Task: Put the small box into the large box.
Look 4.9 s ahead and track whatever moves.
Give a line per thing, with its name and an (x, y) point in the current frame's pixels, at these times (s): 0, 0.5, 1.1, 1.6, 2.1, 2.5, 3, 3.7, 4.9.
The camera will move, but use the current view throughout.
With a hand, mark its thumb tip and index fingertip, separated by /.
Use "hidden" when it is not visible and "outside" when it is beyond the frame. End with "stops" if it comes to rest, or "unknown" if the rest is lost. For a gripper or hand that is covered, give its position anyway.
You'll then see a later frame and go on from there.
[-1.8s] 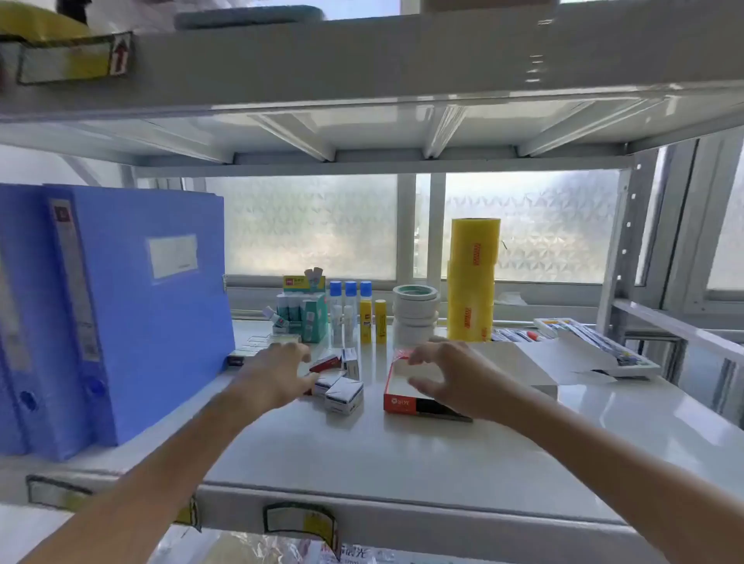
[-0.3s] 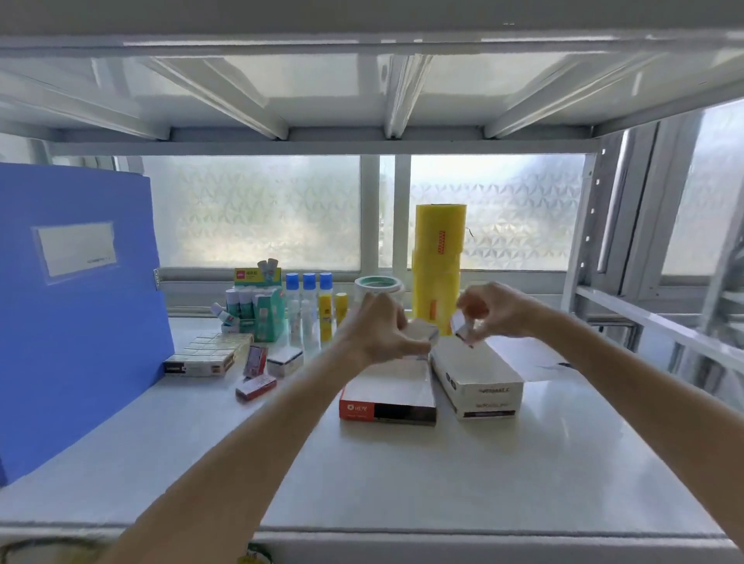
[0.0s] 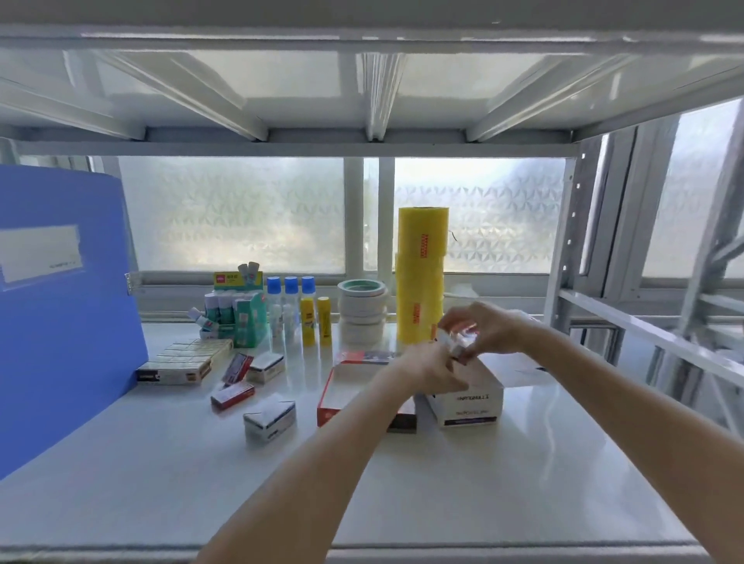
small white paper clip box: (421, 357) (453, 385) (453, 385) hidden hidden hidden hidden hidden hidden
small white paper clip box: (457, 343) (446, 366) (446, 366) hidden hidden hidden hidden hidden hidden
small white paper clip box: (265, 367) (265, 366) (398, 337) (447, 376) stops
small white paper clip box: (270, 419) (270, 419) (452, 329) (457, 341) (462, 353) stops
small red staple box: (237, 369) (237, 369) (237, 369) (241, 377) (245, 384) (378, 386) (355, 399) (361, 402) (361, 392)
small red staple box: (232, 395) (232, 395) (232, 395) (232, 395) (215, 387) (363, 387) (336, 397) (335, 383) (341, 393)
left hand: (467, 383)/(449, 386) (265, 370)/(270, 353) (408, 348)/(400, 319) (271, 367)/(258, 359) (228, 392)/(223, 390) (371, 394)/(353, 374) (344, 411)/(345, 383) (332, 356)/(331, 366) (353, 399)/(355, 370)
right hand: (461, 361)/(442, 331) (295, 401)/(307, 385) (445, 352)/(439, 313) (361, 339)/(346, 329) (263, 381)/(272, 373) (370, 391)/(391, 370) (355, 409)/(351, 390) (361, 417)/(348, 371) (354, 403)/(352, 369)

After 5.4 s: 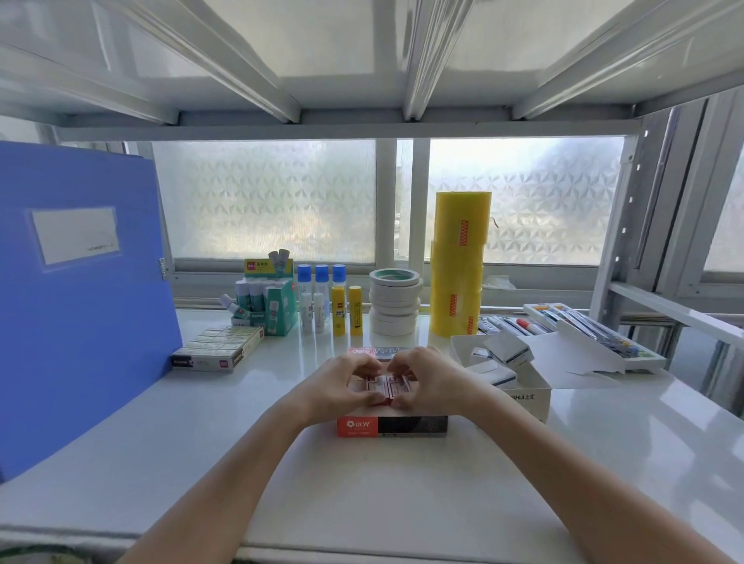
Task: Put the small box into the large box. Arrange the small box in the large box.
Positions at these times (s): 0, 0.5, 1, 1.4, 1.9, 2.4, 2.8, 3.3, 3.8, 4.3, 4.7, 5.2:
small white paper clip box: (493, 373) (493, 373) (493, 373) (498, 364) (492, 369) (498, 360) (512, 376) stops
small white paper clip box: (508, 349) (508, 349) (508, 349) (513, 334) (529, 348) (532, 348) (536, 344) (536, 346) (537, 345) (537, 347) (504, 334) (485, 352)
left hand: (385, 394)/(388, 364) (384, 393)/(388, 364) (486, 363)/(471, 348) (510, 372)/(489, 359) (492, 342)/(482, 355) (501, 368)/(497, 357) (506, 341)/(491, 348) (516, 368)/(481, 358) (487, 372)/(484, 349) (467, 375)/(474, 355) (470, 367)/(464, 360) (458, 359)/(460, 359)
right hand: (390, 397)/(386, 363) (389, 398)/(387, 366) (524, 377)/(499, 334) (506, 334)/(514, 347) (526, 324)/(519, 337) (528, 367)/(517, 336) (531, 361)/(523, 329) (532, 364)/(522, 331) (536, 367)/(523, 325) (536, 369)/(523, 326) (505, 354)/(499, 322) (496, 362)/(491, 346)

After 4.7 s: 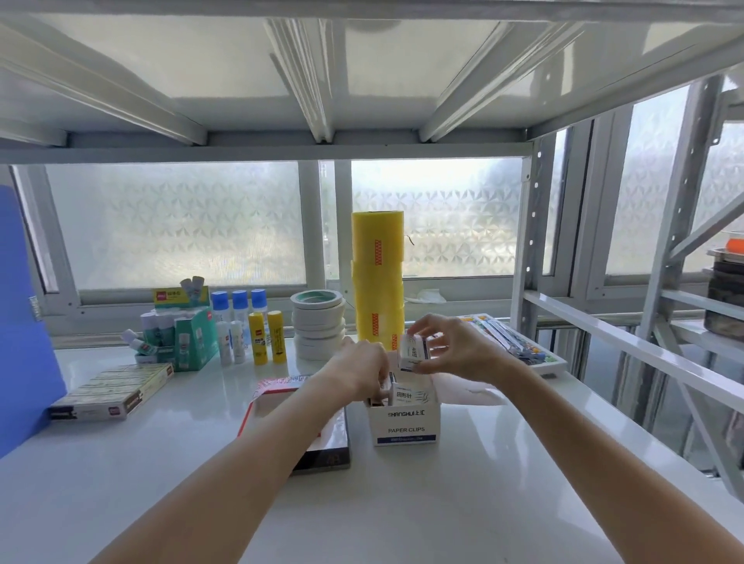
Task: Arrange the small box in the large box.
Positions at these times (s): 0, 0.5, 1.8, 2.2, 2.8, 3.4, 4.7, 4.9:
small white paper clip box: (413, 352) (399, 372) (404, 365) (393, 356) (371, 355) (376, 353) hidden hidden
left hand: (386, 388)/(381, 381) (374, 381)/(375, 381) (402, 347)/(392, 343) (396, 367)/(394, 336) (387, 367)/(360, 336) (391, 374)/(370, 339) (394, 405)/(395, 393) (385, 406)/(381, 382)
right hand: (414, 373)/(410, 340) (410, 381)/(405, 365) (397, 355)/(396, 338) (409, 329)/(401, 338) (365, 399)/(394, 380) (427, 381)/(407, 348) (420, 363)/(419, 345) (430, 388)/(414, 361)

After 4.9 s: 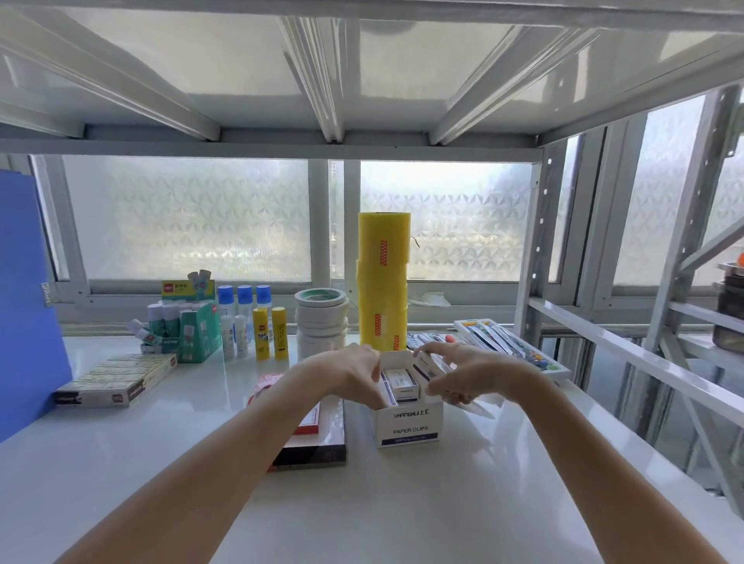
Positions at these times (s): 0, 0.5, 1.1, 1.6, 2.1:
left hand: (384, 405)/(380, 382) (380, 401)/(381, 386) (375, 401)/(378, 395) (375, 405)/(380, 391) (276, 353)/(269, 362)
right hand: (428, 390)/(414, 362) (396, 403)/(398, 362) (411, 405)/(395, 372) (412, 406)/(398, 380) (421, 381)/(432, 388)

